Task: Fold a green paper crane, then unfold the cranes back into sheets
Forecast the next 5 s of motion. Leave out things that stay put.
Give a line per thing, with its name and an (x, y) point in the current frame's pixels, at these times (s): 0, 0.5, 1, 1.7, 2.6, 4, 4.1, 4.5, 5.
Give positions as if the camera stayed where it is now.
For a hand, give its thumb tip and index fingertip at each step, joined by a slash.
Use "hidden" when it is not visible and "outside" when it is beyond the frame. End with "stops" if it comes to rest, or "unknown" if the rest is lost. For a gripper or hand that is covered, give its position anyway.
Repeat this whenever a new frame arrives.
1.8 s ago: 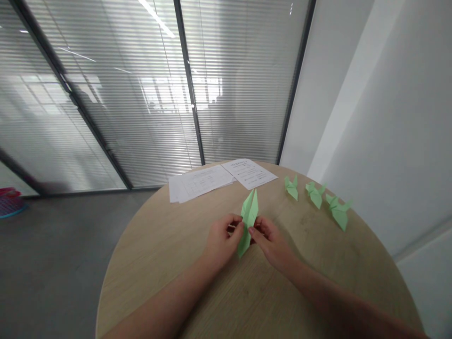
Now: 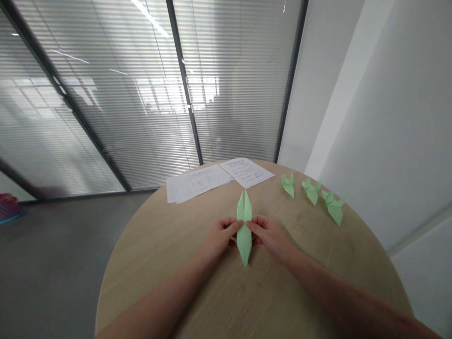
green paper crane: (244, 226) (243, 231) (242, 239) (243, 253) (241, 257) (249, 234) (246, 231) (242, 228) (242, 229)
left hand: (245, 221)/(243, 231) (243, 220)/(241, 230) (242, 220)/(242, 230) (242, 221)/(240, 228) (246, 228)/(243, 239) (242, 230)/(248, 227) (240, 225)/(245, 226) (239, 221)/(237, 222) (240, 221)/(230, 221)
right hand: (244, 222)/(247, 230) (243, 224)/(247, 232) (240, 229)/(241, 237) (235, 243)/(243, 253) (233, 246)/(243, 256) (248, 218)/(245, 226) (250, 216)/(244, 224) (245, 228)/(247, 206) (245, 223)/(243, 219)

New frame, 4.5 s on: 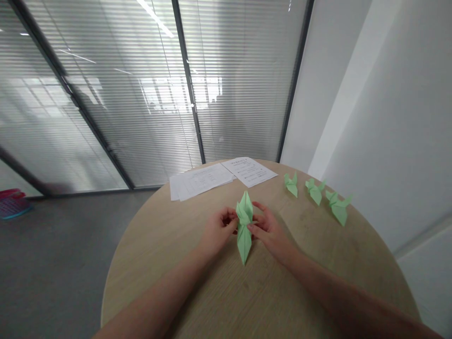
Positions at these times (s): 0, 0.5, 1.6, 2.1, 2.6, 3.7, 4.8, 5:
green paper crane: (244, 226) (244, 226) (243, 224) (247, 208) (246, 212) (244, 221) (246, 213) (246, 212)
left hand: (242, 219)/(240, 220) (243, 219)/(233, 219) (241, 215)/(239, 203) (245, 225)/(247, 218) (245, 219)/(240, 208) (242, 216)/(240, 226) (251, 225)/(247, 227) (248, 224)/(246, 223)
right hand: (248, 226)/(250, 204) (248, 221)/(246, 217) (249, 228)/(243, 219) (250, 222)/(248, 220) (247, 223)/(248, 206) (246, 222)/(245, 231) (251, 221)/(248, 219) (250, 221)/(246, 218)

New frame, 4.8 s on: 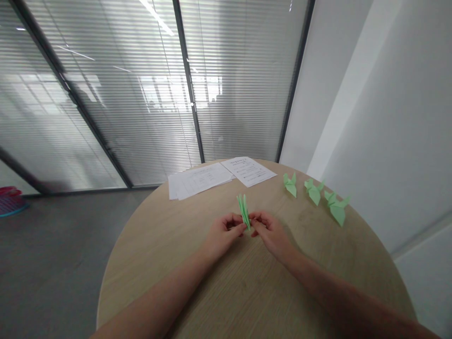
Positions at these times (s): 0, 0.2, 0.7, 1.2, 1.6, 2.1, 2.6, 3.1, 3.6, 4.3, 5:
left hand: (249, 225)/(246, 227) (247, 224)/(245, 223) (244, 222)/(243, 223) (241, 219)/(236, 215) (244, 220)/(243, 220) (244, 220)/(244, 220) (246, 223)/(239, 224) (240, 221)/(238, 221) (250, 224)/(251, 222) (243, 219)/(242, 205) (243, 220)/(243, 220)

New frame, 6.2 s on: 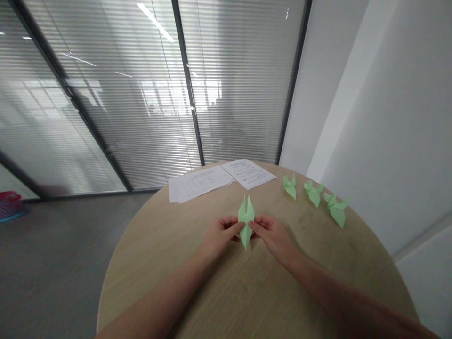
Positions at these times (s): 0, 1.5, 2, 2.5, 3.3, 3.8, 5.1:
green paper crane: (246, 223) (245, 239) (246, 243) (246, 246) (252, 243) (253, 245) (246, 243)
left hand: (247, 223)/(246, 227) (244, 220)/(242, 227) (247, 223)/(243, 231) (243, 219)/(240, 227) (236, 213)/(237, 217) (242, 224)/(238, 219) (240, 217)/(235, 215)
right hand: (247, 222)/(247, 228) (240, 238)/(238, 240) (239, 237)/(240, 245) (239, 241)/(241, 247) (245, 235)/(244, 242) (245, 237)/(246, 244) (241, 234)/(245, 244)

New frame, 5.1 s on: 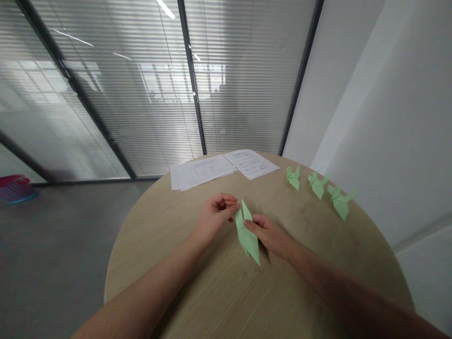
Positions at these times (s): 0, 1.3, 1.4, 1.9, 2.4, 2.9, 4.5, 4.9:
green paper crane: (246, 232) (248, 219) (249, 217) (246, 219) (245, 219) (248, 213) stops
left hand: (241, 206)/(236, 204) (244, 209)/(243, 206) (246, 211)/(245, 209) (244, 211)/(239, 212) (243, 209)/(239, 211) (248, 211)/(243, 209) (252, 219)/(246, 225) (252, 216)/(247, 230)
right hand: (241, 223)/(245, 232) (248, 213)/(250, 224) (250, 211)/(250, 222) (250, 213)/(248, 210) (250, 213)/(250, 211) (254, 208)/(255, 208) unknown

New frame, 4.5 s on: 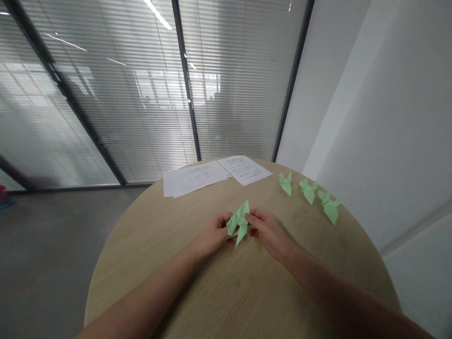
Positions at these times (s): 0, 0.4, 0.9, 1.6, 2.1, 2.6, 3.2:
green paper crane: (239, 222) (242, 222) (244, 221) (244, 220) (246, 220) (243, 213) (246, 215)
left hand: (246, 226)/(240, 233) (246, 223)/(241, 238) (245, 224)/(241, 239) (245, 224)/(239, 237) (245, 227)/(236, 239) (241, 220)/(235, 233) (234, 211)/(236, 225)

